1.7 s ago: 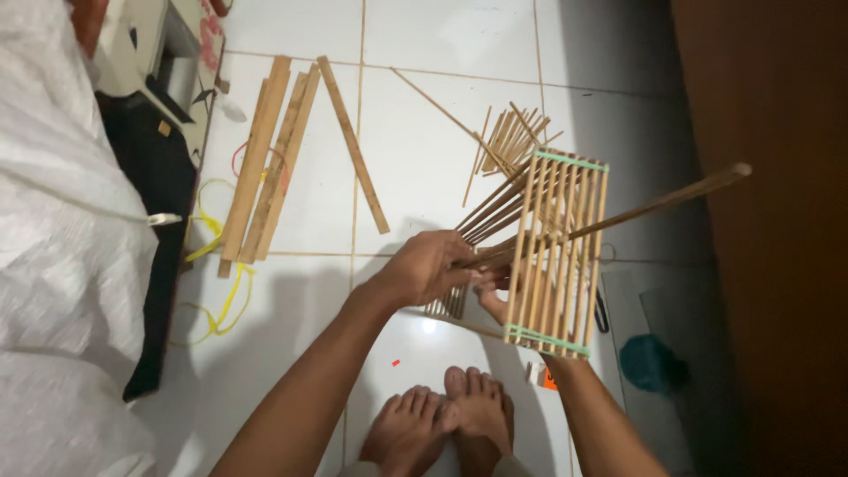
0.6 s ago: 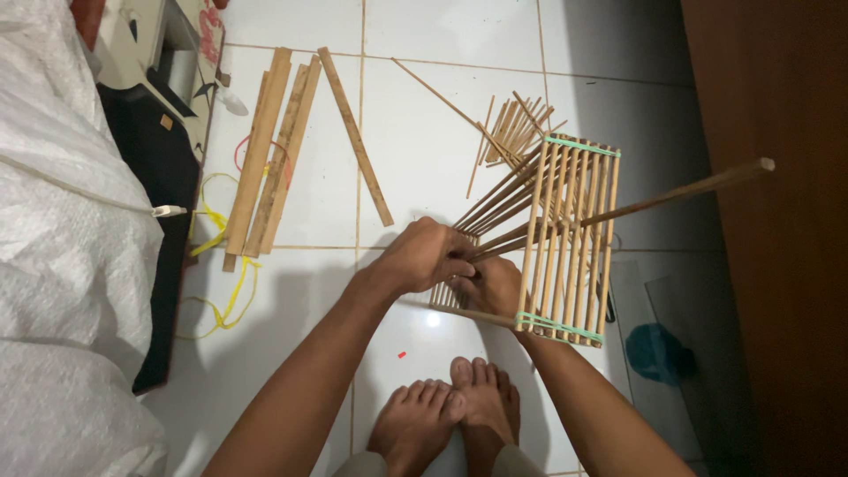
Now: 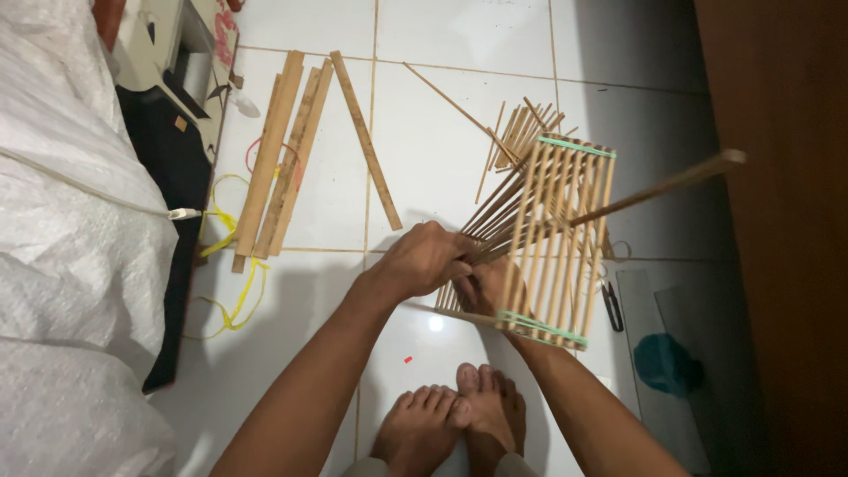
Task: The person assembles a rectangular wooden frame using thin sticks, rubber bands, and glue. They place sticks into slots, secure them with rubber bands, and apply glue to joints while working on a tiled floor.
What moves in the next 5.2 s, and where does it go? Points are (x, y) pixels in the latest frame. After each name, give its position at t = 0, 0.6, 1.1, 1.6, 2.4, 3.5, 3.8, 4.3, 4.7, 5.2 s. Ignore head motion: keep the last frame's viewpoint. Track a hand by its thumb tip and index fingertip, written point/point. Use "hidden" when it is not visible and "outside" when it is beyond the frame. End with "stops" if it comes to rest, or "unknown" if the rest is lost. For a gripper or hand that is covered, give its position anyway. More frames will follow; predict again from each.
rectangular wooden stick frame with green rubber bands: (541, 244) (557, 245) (571, 247) (561, 247) (575, 252) (565, 251) stops
long thin wooden stick: (606, 211) (637, 218) (657, 224) (642, 222) (653, 230) (644, 228) (642, 226) (638, 221) stops
left hand: (469, 272)/(467, 257) (467, 266)/(463, 261) (462, 264)/(473, 254) (464, 268)/(471, 253) (459, 264)/(473, 258) (454, 265)/(462, 261) (457, 262)/(459, 261) (449, 258)/(449, 256) (454, 262)/(452, 260) (451, 260)/(447, 254)
right hand: (456, 276)/(460, 271) (465, 276)/(462, 271) (460, 270)/(462, 273) (460, 278)/(460, 266) (458, 270)/(455, 263) (464, 256)/(457, 248) (464, 262)/(459, 254) (468, 278)/(462, 262) (462, 266)/(463, 263) (458, 268)/(460, 267)

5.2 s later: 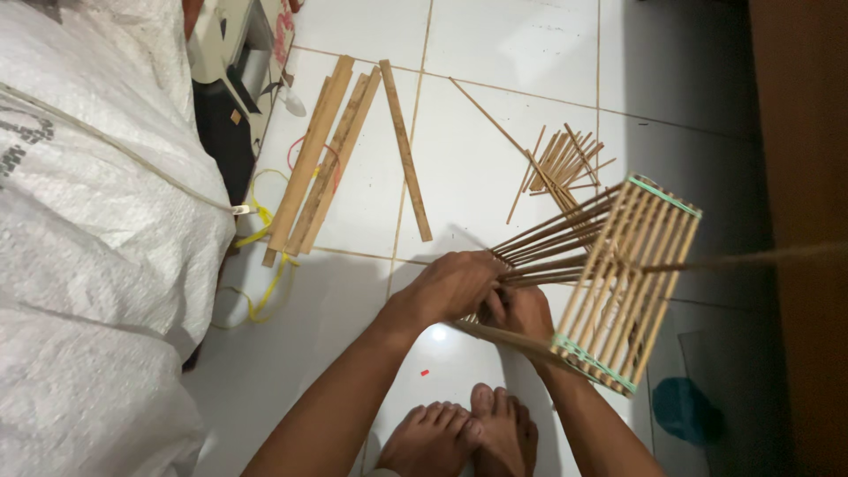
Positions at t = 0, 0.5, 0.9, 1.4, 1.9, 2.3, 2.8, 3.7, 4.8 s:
rectangular wooden stick frame with green rubber bands: (596, 282) (601, 285) (611, 290) (604, 291) (606, 288) (620, 288) (624, 289) (606, 292) (563, 320)
long thin wooden stick: (678, 266) (682, 271) (686, 282) (695, 281) (649, 277) (621, 282) (586, 281) (569, 284) hidden
left hand: (484, 282)/(481, 275) (489, 289)/(497, 277) (499, 293)/(505, 281) (503, 298)/(509, 284) (500, 297)/(505, 284) (504, 298)/(503, 283) (499, 296)/(505, 281) (511, 297)/(511, 282) (508, 318)/(514, 302)
right hand: (489, 290)/(490, 290) (494, 309)/(492, 295) (494, 287)/(487, 294) (536, 309)/(546, 283) (517, 295)/(520, 286) (509, 295)/(513, 285) (502, 295)/(505, 284) (499, 301)/(498, 288) (589, 317)/(611, 303)

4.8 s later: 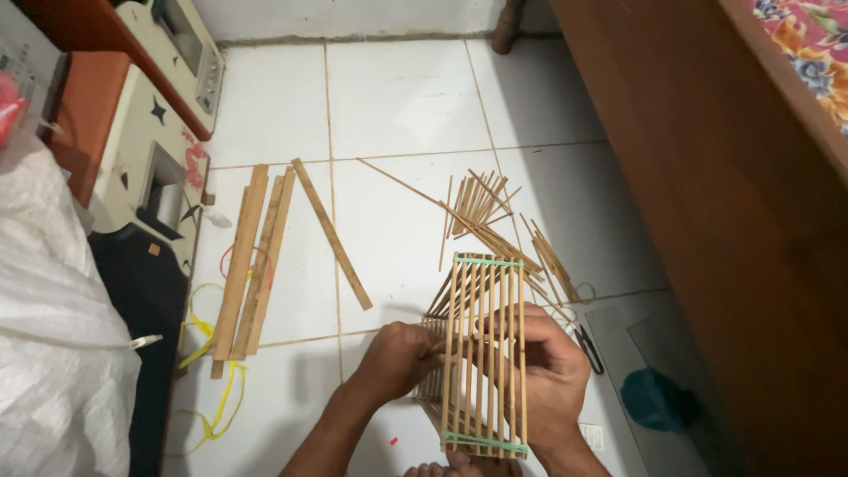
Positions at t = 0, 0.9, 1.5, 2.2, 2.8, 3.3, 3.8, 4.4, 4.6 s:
rectangular wooden stick frame with green rubber bands: (480, 355) (492, 354) (486, 356) (482, 357) (441, 367) (484, 357) (453, 367) stops
long thin wooden stick: (504, 254) (504, 254) (504, 254) (504, 254) (504, 254) (504, 254) (504, 254) (504, 254) (518, 244)
left hand: (444, 362)/(447, 345) (493, 349)/(490, 332) (482, 355)/(484, 339) (475, 361)/(477, 341) (437, 368)/(443, 343) (461, 364)/(470, 342) (440, 361)/(445, 344) stops
right hand: (478, 353)/(494, 334) (515, 295)/(494, 305) (502, 298)/(495, 317) (497, 299)/(494, 324) (427, 362)/(426, 353) (409, 365)/(407, 358) (411, 358)/(407, 351) (514, 304)/(512, 287) (533, 302)/(538, 300)

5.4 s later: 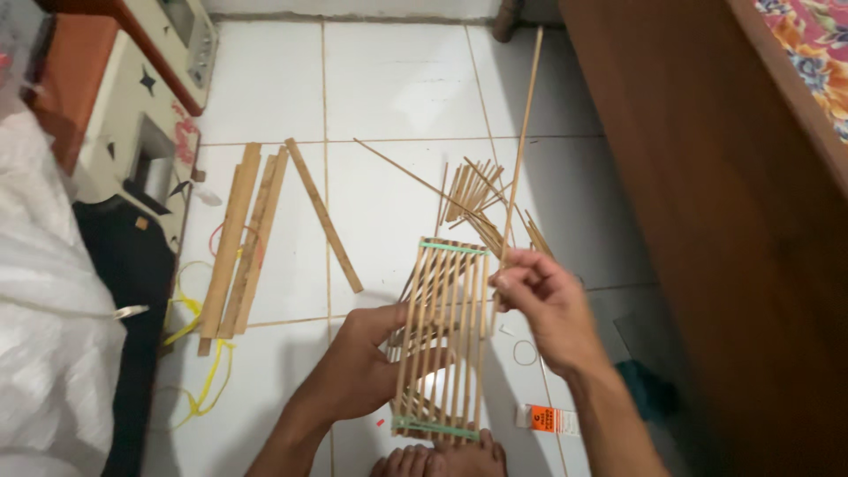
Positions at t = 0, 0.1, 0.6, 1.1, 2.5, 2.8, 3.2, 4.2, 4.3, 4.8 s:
rectangular wooden stick frame with green rubber bands: (441, 339) (441, 339) (439, 351) (427, 349) (473, 328) (466, 320) (491, 311) (524, 305) (522, 308) (498, 324)
long thin wooden stick: (518, 172) (547, 185) (607, 191) (591, 227) (222, 396) hidden hidden outside outside hidden
left hand: (443, 356)/(449, 329) (452, 358)/(456, 331) (450, 361)/(455, 338) (441, 351)/(448, 331) (427, 351)/(425, 329) (412, 351)/(416, 330) (405, 353)/(410, 342) (402, 355)/(400, 347) (405, 351)/(401, 347) (408, 346)/(403, 345)
right hand: (504, 278)/(502, 260) (524, 277)/(523, 241) (511, 296)/(510, 269) (442, 339)/(441, 310) (474, 355)/(469, 334) (435, 341)/(441, 329) (417, 345)/(420, 334) (406, 351)/(415, 347) (404, 350)/(415, 347) (401, 361)/(404, 322)

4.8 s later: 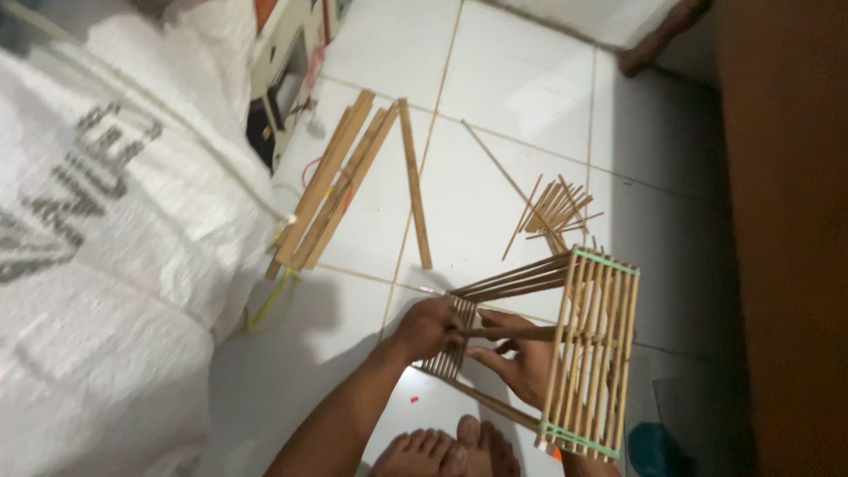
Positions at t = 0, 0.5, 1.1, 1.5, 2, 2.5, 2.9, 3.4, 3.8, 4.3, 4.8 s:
rectangular wooden stick frame with green rubber bands: (559, 347) (538, 350) (540, 357) (501, 340) (469, 329) (464, 333) (480, 351) (466, 342) (472, 336) (502, 344) (502, 344)
long thin wooden stick: (511, 182) (511, 182) (511, 182) (511, 182) (525, 182) (529, 201) (537, 239) (584, 250) (584, 250) (529, 244) (514, 238)
left hand: (460, 337)/(457, 334) (465, 340)/(456, 332) (512, 366)/(524, 321) (503, 340)/(515, 330) (481, 336)/(481, 331) (479, 336)/(480, 325) (489, 352)/(502, 340) (480, 350)/(492, 337) (480, 343)/(485, 333) (488, 350)/(477, 340) (480, 353)/(453, 346)
right hand: (474, 351)/(484, 316) (562, 350)/(563, 332) (560, 364)/(573, 348) (556, 333)/(547, 315) (568, 246)/(578, 236) (548, 266)/(551, 270) (545, 311)/(547, 307) (528, 352)/(531, 346) (523, 342)/(529, 335) (510, 343)/(515, 342) (513, 339)/(513, 343)

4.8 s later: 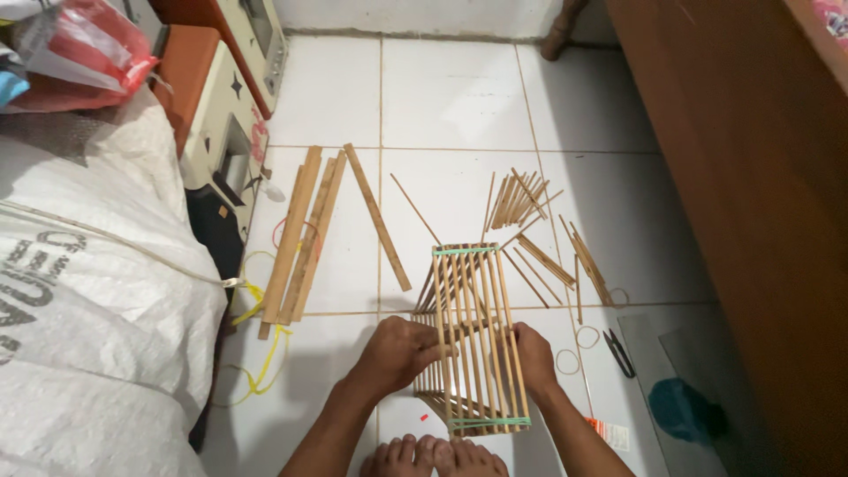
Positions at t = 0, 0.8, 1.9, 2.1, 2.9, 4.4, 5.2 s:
long thin wooden stick: (437, 240) (446, 239) (441, 246) (441, 245) (445, 247) (435, 255) (431, 260)
left hand: (452, 353)/(427, 353) (453, 352)/(429, 352) (455, 355)/(431, 355) (455, 353)/(429, 355) (455, 354)/(428, 357) (452, 362)/(424, 362) (428, 373)/(430, 359)
right hand: (502, 335)/(505, 339) (501, 337)/(504, 336) (502, 339)/(508, 347) (501, 341)/(504, 348) (507, 336)/(508, 340) (511, 338)/(516, 339) (506, 311)/(512, 307)

